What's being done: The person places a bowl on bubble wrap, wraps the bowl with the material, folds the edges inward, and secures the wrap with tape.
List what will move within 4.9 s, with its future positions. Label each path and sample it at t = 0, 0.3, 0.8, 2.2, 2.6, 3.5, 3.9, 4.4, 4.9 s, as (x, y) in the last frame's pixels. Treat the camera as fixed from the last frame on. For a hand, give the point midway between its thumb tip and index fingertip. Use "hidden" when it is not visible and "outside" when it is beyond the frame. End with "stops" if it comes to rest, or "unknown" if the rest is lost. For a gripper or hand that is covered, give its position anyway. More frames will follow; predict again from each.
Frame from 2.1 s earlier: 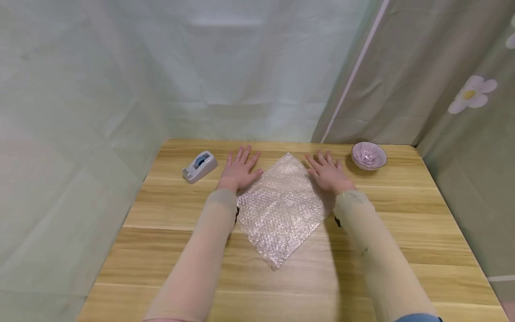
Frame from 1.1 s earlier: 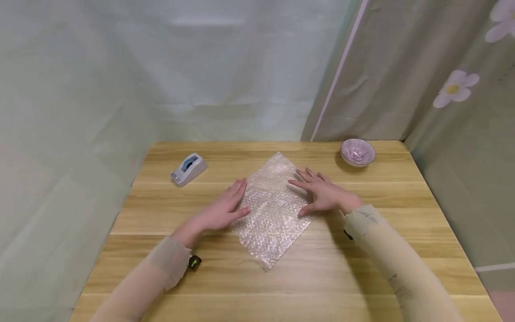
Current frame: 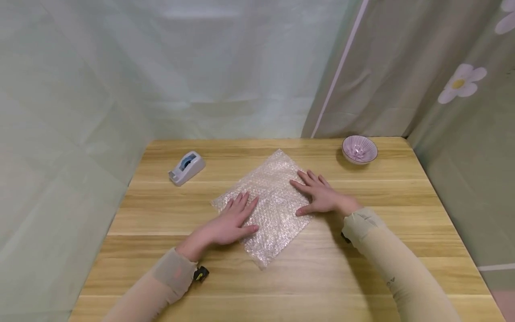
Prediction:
clear bubble wrap sheet: (270, 204) (270, 202) (270, 199) (276, 198) (277, 197) stops
left hand: (248, 212) (248, 211) (249, 213) (244, 211) (259, 202) stops

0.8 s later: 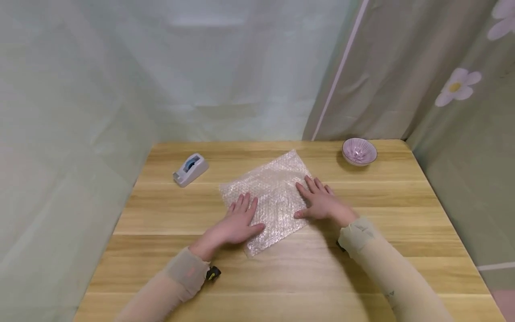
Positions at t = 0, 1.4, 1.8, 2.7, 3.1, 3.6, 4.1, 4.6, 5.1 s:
left hand: (251, 212) (247, 211) (261, 202) stops

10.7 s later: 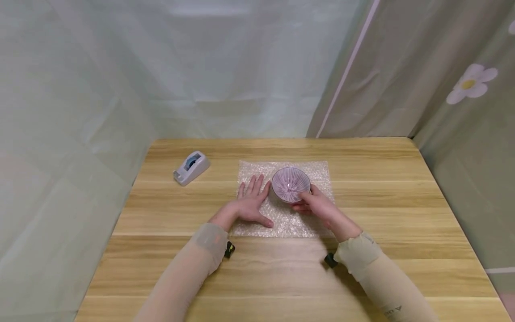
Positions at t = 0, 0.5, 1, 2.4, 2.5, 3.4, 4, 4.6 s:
right hand: (291, 191) (291, 191) (292, 191) (290, 192) (290, 193) (289, 194) (314, 227) (326, 238)

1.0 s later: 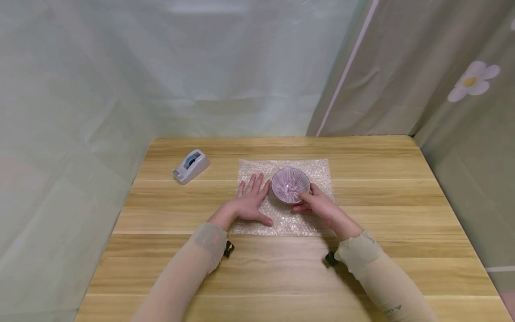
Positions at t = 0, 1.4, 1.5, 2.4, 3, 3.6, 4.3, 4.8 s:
right hand: (292, 190) (290, 191) (290, 192) (289, 193) (314, 226) (326, 237) (325, 225) (324, 224)

